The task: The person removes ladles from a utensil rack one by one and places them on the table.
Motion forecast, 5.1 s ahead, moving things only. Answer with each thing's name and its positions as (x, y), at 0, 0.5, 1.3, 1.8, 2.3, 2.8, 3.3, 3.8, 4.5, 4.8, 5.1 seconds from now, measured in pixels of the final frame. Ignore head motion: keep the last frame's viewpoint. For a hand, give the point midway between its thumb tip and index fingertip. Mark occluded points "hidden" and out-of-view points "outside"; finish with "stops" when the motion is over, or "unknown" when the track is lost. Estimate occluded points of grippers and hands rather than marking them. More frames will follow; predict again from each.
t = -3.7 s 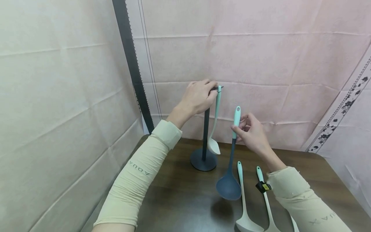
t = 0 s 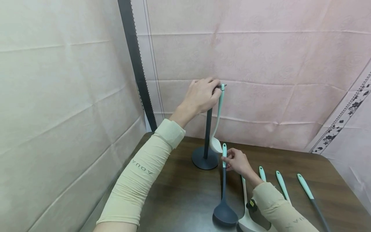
dark blue ladle with mint handle: (224, 191) (224, 194) (223, 196) (224, 197) (225, 197) stops
right hand: (222, 157) (221, 161) (219, 167) (219, 169) (222, 169) (224, 170) (227, 166) (229, 151) (227, 129) (226, 126) (225, 121)

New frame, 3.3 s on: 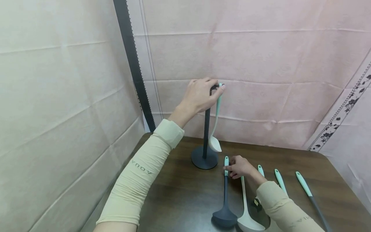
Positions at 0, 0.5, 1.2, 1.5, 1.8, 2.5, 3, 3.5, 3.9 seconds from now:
white ladle with mint handle: (216, 122) (216, 122) (216, 122) (216, 122) (216, 122) (216, 122) (216, 122) (211, 125) (208, 126)
right hand: (226, 165) (228, 151) (225, 129) (224, 125) (223, 121) (222, 113) (221, 101) (211, 102) (208, 101)

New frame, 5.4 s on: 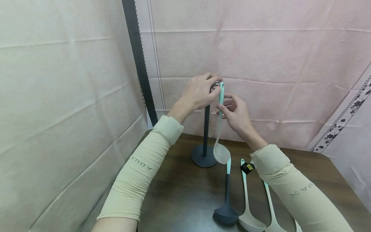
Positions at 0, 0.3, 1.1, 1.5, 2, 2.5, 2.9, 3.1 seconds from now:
white ladle with mint handle: (220, 128) (220, 127) (222, 128) (222, 129) (221, 132) (218, 139) (216, 144) (216, 147)
right hand: (217, 99) (219, 99) (221, 100) (221, 100) (223, 103) (222, 109) (220, 113) (220, 116)

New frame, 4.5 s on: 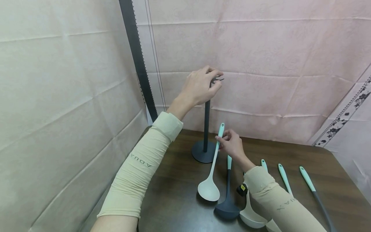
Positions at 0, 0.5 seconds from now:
white ladle with mint handle: (213, 166) (209, 174)
right hand: (218, 136) (213, 143)

